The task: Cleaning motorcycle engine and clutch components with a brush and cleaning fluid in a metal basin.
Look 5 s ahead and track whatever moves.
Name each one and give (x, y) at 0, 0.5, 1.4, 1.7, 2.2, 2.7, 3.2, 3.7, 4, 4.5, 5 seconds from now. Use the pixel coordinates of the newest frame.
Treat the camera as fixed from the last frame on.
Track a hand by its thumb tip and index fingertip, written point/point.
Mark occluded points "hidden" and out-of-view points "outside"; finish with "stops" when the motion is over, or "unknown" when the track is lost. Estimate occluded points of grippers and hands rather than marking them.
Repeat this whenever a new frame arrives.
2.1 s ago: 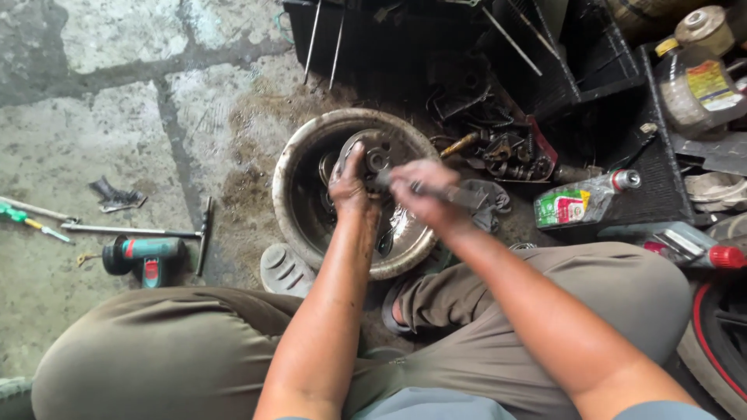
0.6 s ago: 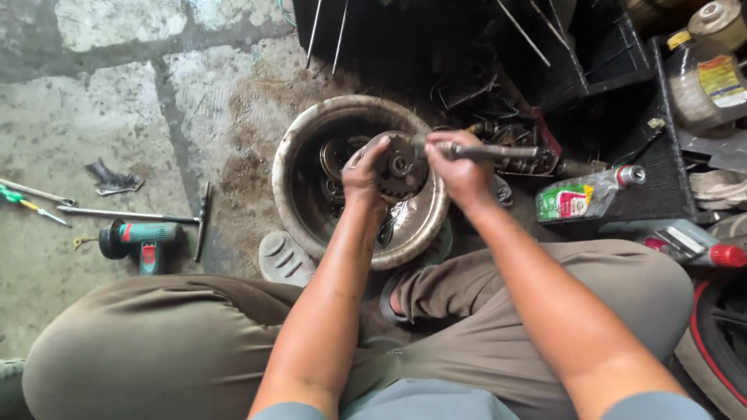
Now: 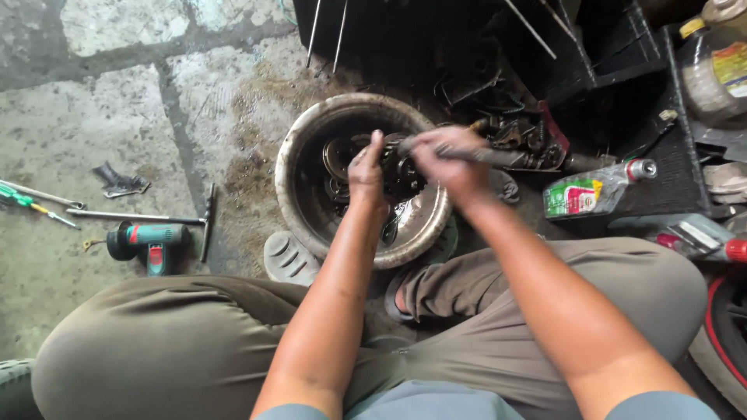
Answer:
dark-handled cleaning brush: (461, 153) (446, 150) (426, 198) (400, 192) (416, 171) (432, 160) (420, 149) (469, 117) (463, 128) (462, 141) (412, 188)
splined round clutch hub: (397, 170) (398, 174) (391, 163) (381, 157) (369, 158) (393, 168) (398, 183) (376, 162) (365, 152) (376, 165) (390, 168)
left hand: (374, 134)/(391, 145) (375, 142)/(389, 147) (372, 138)/(385, 145) (352, 146)/(370, 145) (337, 142)/(354, 139) (366, 147)/(384, 147) (376, 136)/(393, 156) (323, 140)/(361, 139) (317, 141)/(342, 158) (344, 138)/(373, 136) (374, 144)/(393, 145)
right hand: (416, 144)/(408, 143) (415, 147)/(414, 142) (400, 174)/(391, 168) (387, 182)/(380, 165) (394, 175)/(395, 167) (409, 151)/(405, 151) (408, 165)/(409, 153) (418, 146)/(421, 139) (406, 149)/(408, 146) (407, 147)/(412, 139) (374, 180)/(373, 168)

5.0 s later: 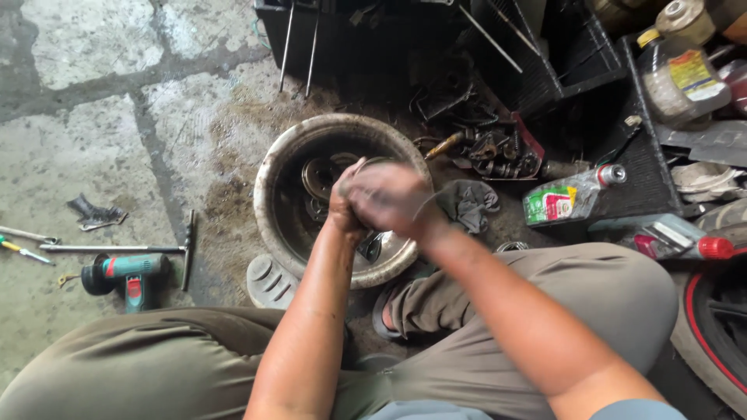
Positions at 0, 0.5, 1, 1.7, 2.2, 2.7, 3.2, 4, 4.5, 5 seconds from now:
dark-handled cleaning brush: (391, 201) (413, 173) (392, 211) (392, 208) (413, 177) (424, 160) (419, 153) (435, 159) (408, 193) (405, 186)
splined round clutch hub: (371, 181) (380, 193) (362, 178) (370, 175) (370, 179) (378, 181) (381, 179) (371, 173) (370, 177) (363, 172)
left hand: (354, 158)/(373, 159) (353, 159)/(376, 163) (347, 160)/(359, 160) (339, 152)/(350, 151) (349, 150)/(366, 146) (372, 158)/(383, 144) (371, 158)/(380, 145) (353, 161)/(368, 135) (355, 163)/(369, 139) (354, 155)/(363, 139)
right hand: (353, 195)/(351, 183) (379, 165)/(376, 154) (359, 205)/(348, 194) (357, 200)/(354, 189) (382, 187)/(382, 178) (386, 181)/(393, 176) (386, 184)/(396, 167) (388, 184)/(383, 182) (373, 205)/(374, 199) (374, 207)/(375, 198)

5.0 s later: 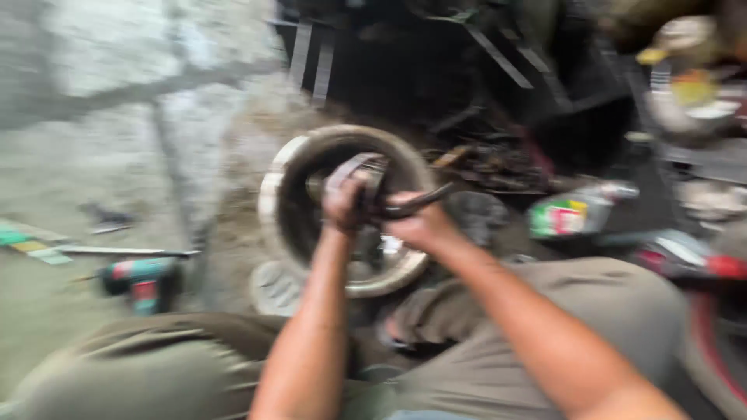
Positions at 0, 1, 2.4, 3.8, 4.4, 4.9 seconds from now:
dark-handled cleaning brush: (414, 204) (420, 211) (434, 185) (406, 205) stops
splined round clutch hub: (373, 190) (379, 182) (364, 181) (382, 209) stops
flat metal clutch disc with holes: (325, 190) (325, 190) (325, 190) (325, 190) (338, 186) (336, 201)
left hand: (365, 174)/(374, 159) (348, 164)/(378, 160) (331, 174)/(352, 163) (328, 217)/(317, 221) (344, 217)/(324, 218) (322, 207)/(304, 213)
right hand: (383, 225)/(385, 216) (391, 207)/(389, 191) (378, 199)/(375, 189) (401, 221)/(405, 213) stops

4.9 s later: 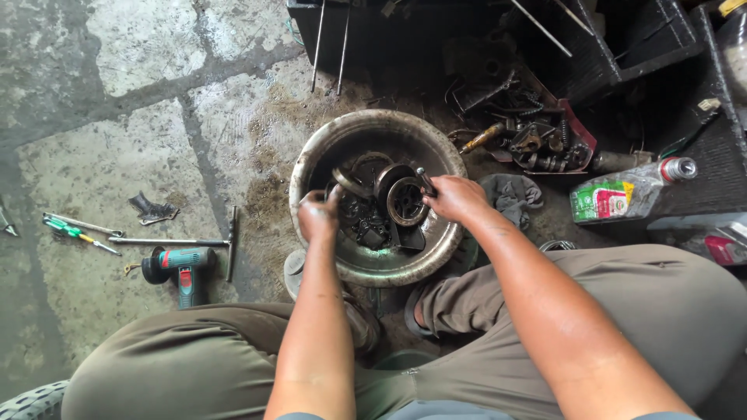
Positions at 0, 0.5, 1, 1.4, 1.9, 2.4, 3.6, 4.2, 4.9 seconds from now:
dark-handled cleaning brush: (426, 183) (426, 186) (426, 188) (401, 146) (414, 164) (409, 190) (436, 208) (423, 230) (438, 212)
small dark lobed round plate: hidden hidden hidden (355, 199) (334, 185) (341, 192) (393, 203) (390, 190) (386, 186)
left hand: (341, 188)/(324, 194) (352, 218)/(353, 196) (345, 218)/(337, 181) (341, 188)/(344, 183) (318, 174)/(329, 163) (320, 174)/(339, 162) (379, 173)/(398, 182) (380, 168)/(395, 172) (359, 165)/(381, 157)
right hand: (423, 200)/(428, 196) (423, 201)/(429, 197) (423, 204)/(428, 199) (386, 153)/(384, 146) (397, 185)/(397, 183) (415, 203)/(416, 195) (394, 206)/(388, 204) (404, 185)/(392, 188) (409, 185)/(393, 183)

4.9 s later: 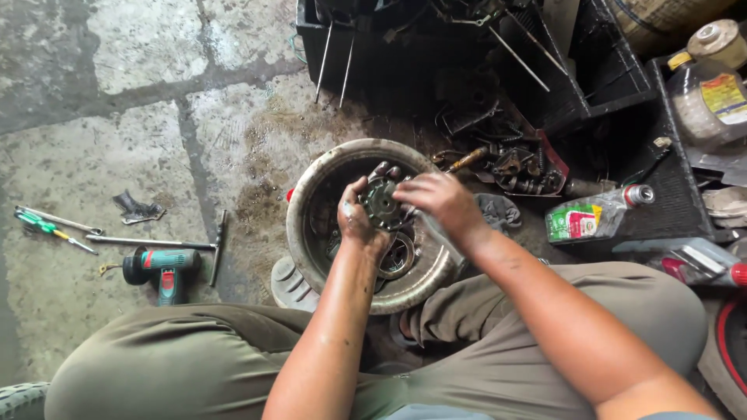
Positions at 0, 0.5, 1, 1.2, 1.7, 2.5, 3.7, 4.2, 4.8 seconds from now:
dark-handled cleaning brush: (434, 229) (441, 233) (439, 230) (431, 228) (409, 254) (455, 192) (422, 254) (419, 257) (454, 190)
small dark lobed round plate: (384, 202) (375, 191) (377, 188) (377, 191) (376, 192) (387, 192) (395, 196) (394, 194) (389, 194)
left hand: (359, 181)/(381, 175) (348, 171)/(372, 161) (354, 166)/(370, 155) (355, 168)/(371, 156) (355, 170)/(371, 156) (361, 167)/(385, 152) (381, 181)/(404, 172) (375, 175)/(397, 176) (364, 167)/(382, 165)
right hand: (408, 202)/(393, 199) (410, 210)/(397, 196) (405, 218)/(398, 205) (409, 221)/(399, 206) (408, 233)/(391, 225) (406, 196)/(400, 185) (395, 213)/(388, 204) (395, 210)/(385, 198) (405, 187)/(403, 174)

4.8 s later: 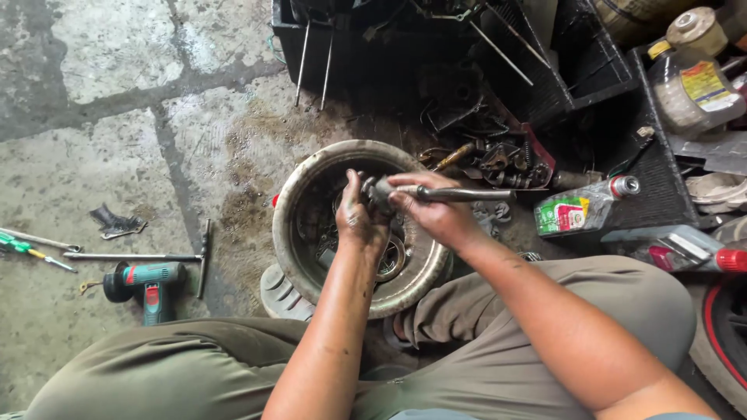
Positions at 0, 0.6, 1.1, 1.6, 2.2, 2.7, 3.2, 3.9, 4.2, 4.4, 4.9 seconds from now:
dark-handled cleaning brush: (444, 194) (467, 177) (454, 163) (405, 196) (411, 188) (429, 202) (433, 180) (429, 184) (420, 188) (426, 174) (424, 164)
small dark lobed round plate: (378, 198) (405, 194) (356, 187) (347, 199) (358, 198) (368, 203) (379, 205) (382, 209) (374, 208) (381, 212) (387, 210)
left hand: (352, 172)/(370, 169) (382, 174)/(393, 166) (327, 174)/(338, 158) (309, 181)/(331, 165) (326, 179)/(345, 170) (337, 177)/(354, 169) (356, 176)/(377, 165) (355, 177)/(379, 166) (354, 180)/(376, 173) (364, 181)/(382, 177) (374, 186)/(386, 182)
right hand: (394, 193)/(392, 180) (417, 164)/(412, 153) (417, 179)/(417, 177) (392, 202)/(396, 198) (387, 212)/(380, 200) (395, 216)/(386, 203) (392, 199)/(386, 189) (398, 194)/(394, 180) (391, 201)/(385, 191) (389, 196)/(385, 182) (388, 200)/(389, 191)

